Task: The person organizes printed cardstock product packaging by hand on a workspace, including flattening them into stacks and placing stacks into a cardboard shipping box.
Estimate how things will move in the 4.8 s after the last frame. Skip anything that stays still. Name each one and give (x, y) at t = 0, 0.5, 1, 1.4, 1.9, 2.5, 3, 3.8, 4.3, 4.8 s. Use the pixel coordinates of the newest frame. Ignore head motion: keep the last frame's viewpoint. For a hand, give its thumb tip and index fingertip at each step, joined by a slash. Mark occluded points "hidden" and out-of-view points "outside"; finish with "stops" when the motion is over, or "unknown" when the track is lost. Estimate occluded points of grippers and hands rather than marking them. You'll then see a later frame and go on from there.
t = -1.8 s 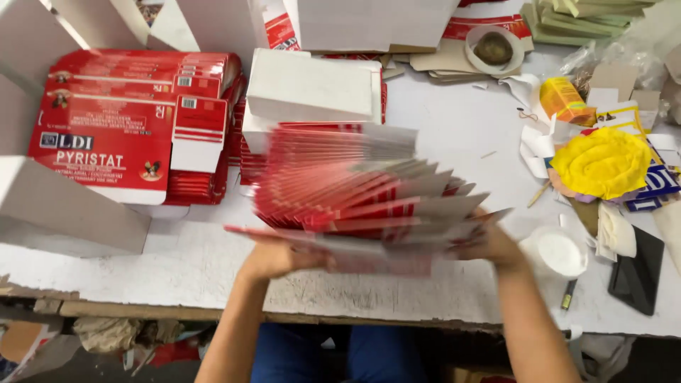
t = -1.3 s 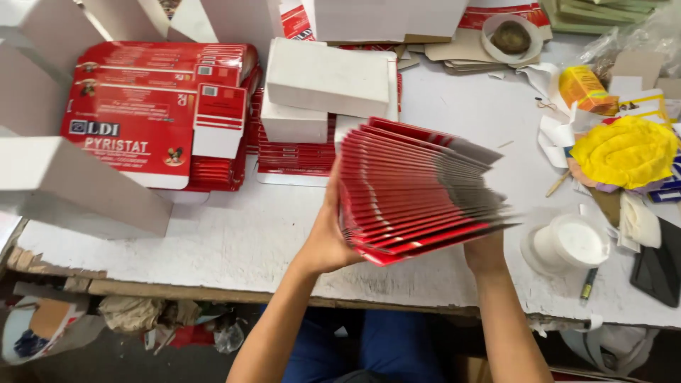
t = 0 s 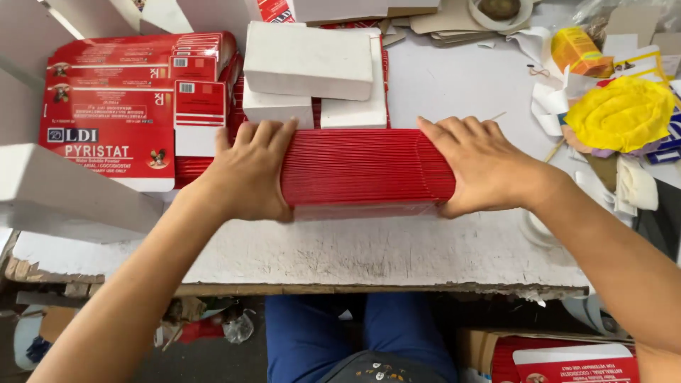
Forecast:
stack of flat red printed cartons: (367, 170) (367, 163) (369, 273) (367, 226) (365, 220) (369, 221) (372, 231) (372, 233) (374, 239) (378, 242)
left hand: (296, 223)/(300, 118) (280, 215)/(284, 121) (257, 255)/(256, 230) (233, 202)/(255, 192) (242, 206)/(244, 185) (246, 201)/(255, 172) (249, 214)/(247, 184) (249, 214)/(254, 184) (249, 217)/(259, 191) (247, 219)/(260, 197)
right hand: (438, 217)/(422, 119) (473, 209)/(447, 116) (506, 289)/(502, 266) (488, 210)/(482, 191) (475, 219)/(493, 160) (479, 212)/(487, 170) (485, 228)/(495, 181) (479, 239)/(494, 188) (489, 246)/(503, 197) (498, 243)/(510, 200)

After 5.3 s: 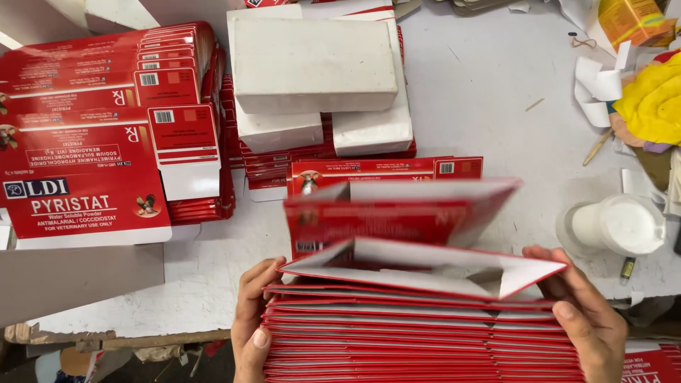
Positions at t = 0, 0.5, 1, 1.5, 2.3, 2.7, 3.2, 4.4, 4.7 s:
stack of flat red printed cartons: (417, 324) (417, 317) (419, 313) (421, 318) (417, 329) (424, 340) (429, 335) (420, 354) (408, 374)
left hand: (263, 319)/(274, 264) (258, 319)/(275, 265) (251, 323)/(270, 263) (251, 326)/(267, 272) (248, 293)/(251, 284) (260, 319)/(257, 262) (225, 369)/(271, 287) (258, 332)/(253, 312) (241, 336)/(241, 323)
right hand: (557, 299)/(558, 251) (589, 304)/(563, 253) (619, 314)/(552, 255) (608, 310)/(554, 250) (599, 327)/(544, 272) (600, 321)/(545, 263) (626, 332)/(564, 277) (578, 291)/(518, 277) (574, 311)/(497, 259)

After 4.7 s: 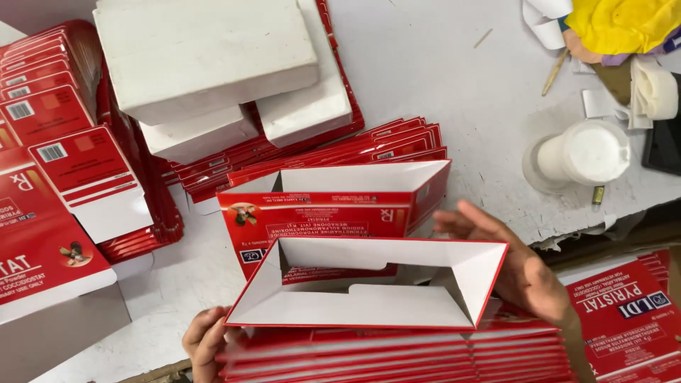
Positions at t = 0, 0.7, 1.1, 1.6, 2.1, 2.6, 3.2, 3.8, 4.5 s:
stack of flat red printed cartons: (388, 346) (396, 343) (401, 327) (392, 326) (388, 309) (399, 327) (406, 331) (401, 324) (402, 320)
left hand: (226, 338)/(224, 326) (219, 375)/(252, 337) (241, 366)/(254, 342) (255, 353)/(243, 324) (253, 344)/(208, 317) (243, 324)/(235, 307) (260, 328)/(247, 316) (329, 378)/(228, 334) (238, 365)/(235, 339)
right hand: (535, 259)/(458, 215) (518, 229)/(410, 235) (470, 205)/(413, 207) (521, 320)/(503, 254) (481, 302)/(516, 228) (477, 334)/(510, 224) (479, 330)/(519, 226) (478, 332)/(548, 244) (488, 340)/(555, 255)

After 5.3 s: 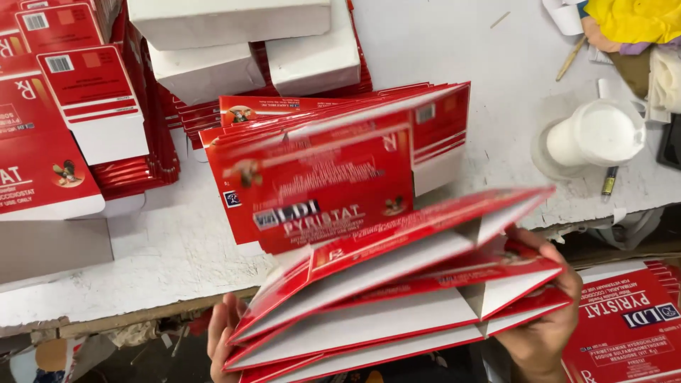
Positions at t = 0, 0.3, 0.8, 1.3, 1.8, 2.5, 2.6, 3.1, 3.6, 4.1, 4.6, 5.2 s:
stack of flat red printed cartons: (399, 293) (384, 294) (337, 181) (345, 194) (379, 203) (356, 219) (355, 221) outside outside (585, 367) (577, 362) (577, 350)
left hand: (229, 344)/(221, 316) (253, 376)/(203, 337) (290, 189)/(226, 161) (283, 225)/(243, 200) (262, 265)/(236, 209) (251, 306)/(212, 246) (255, 321)/(204, 247) (300, 190)/(270, 143) (465, 242)/(470, 182) (541, 335)/(548, 288) outside/(576, 345) (535, 374)/(565, 330)
right hand: (484, 320)/(552, 255) (472, 326)/(546, 229) (415, 156)/(433, 110) (441, 190)/(449, 135) (539, 203)/(539, 136) (383, 296)/(289, 181) (389, 273)/(306, 183) outside outside/(641, 349) (584, 310)/(565, 276) (669, 366)/outside (620, 328)/outside

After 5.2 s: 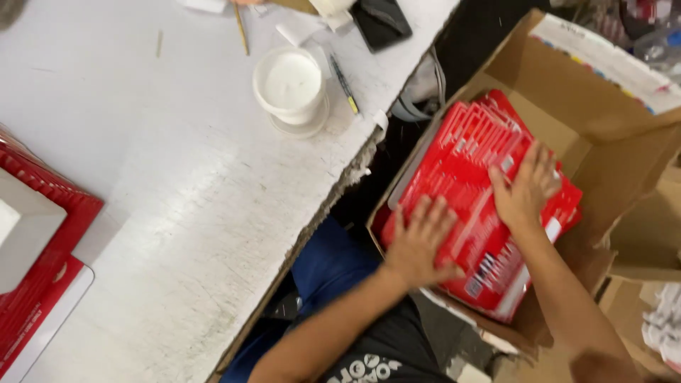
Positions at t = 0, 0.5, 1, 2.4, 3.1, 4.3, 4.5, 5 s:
stack of flat red printed cartons: (484, 211) (501, 203) (476, 136) stops
left hand: (461, 267)/(453, 213) (451, 275)/(464, 231) (268, 331)/(251, 267) outside outside outside outside outside
right hand: (493, 168)/(540, 142) (531, 199)/(575, 173) (478, 169)/(486, 141) outside outside (104, 203)/(80, 164) (83, 198)/(40, 150) (167, 255)/(66, 166)

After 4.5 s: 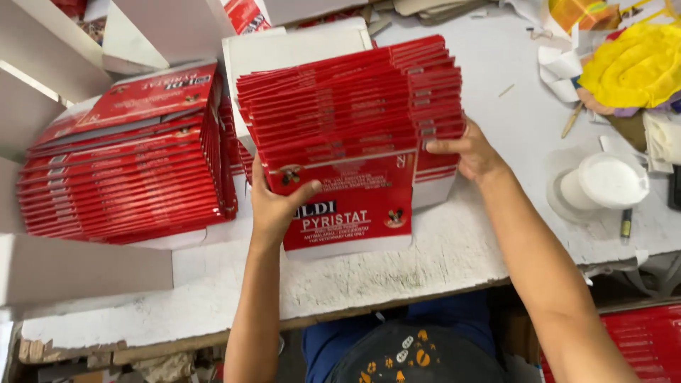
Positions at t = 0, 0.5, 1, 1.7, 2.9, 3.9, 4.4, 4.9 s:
stack of flat red printed cartons: (349, 144) (383, 176) (387, 184) (401, 245) (411, 234) (412, 235) (413, 235) (412, 241)
left hand: (321, 187)/(272, 144) (326, 248)/(293, 191) (311, 259)/(283, 191) (318, 316)/(271, 224) (269, 240)/(279, 219) (274, 237)/(279, 214) (271, 240)/(277, 209) (270, 239)/(281, 208)
right hand: (431, 150)/(429, 111) (486, 220)/(474, 136) (492, 225)/(490, 117) (505, 227)/(504, 177) (524, 199)/(513, 171) (520, 207)/(507, 159) (524, 205)/(512, 170) (525, 205)/(513, 172)

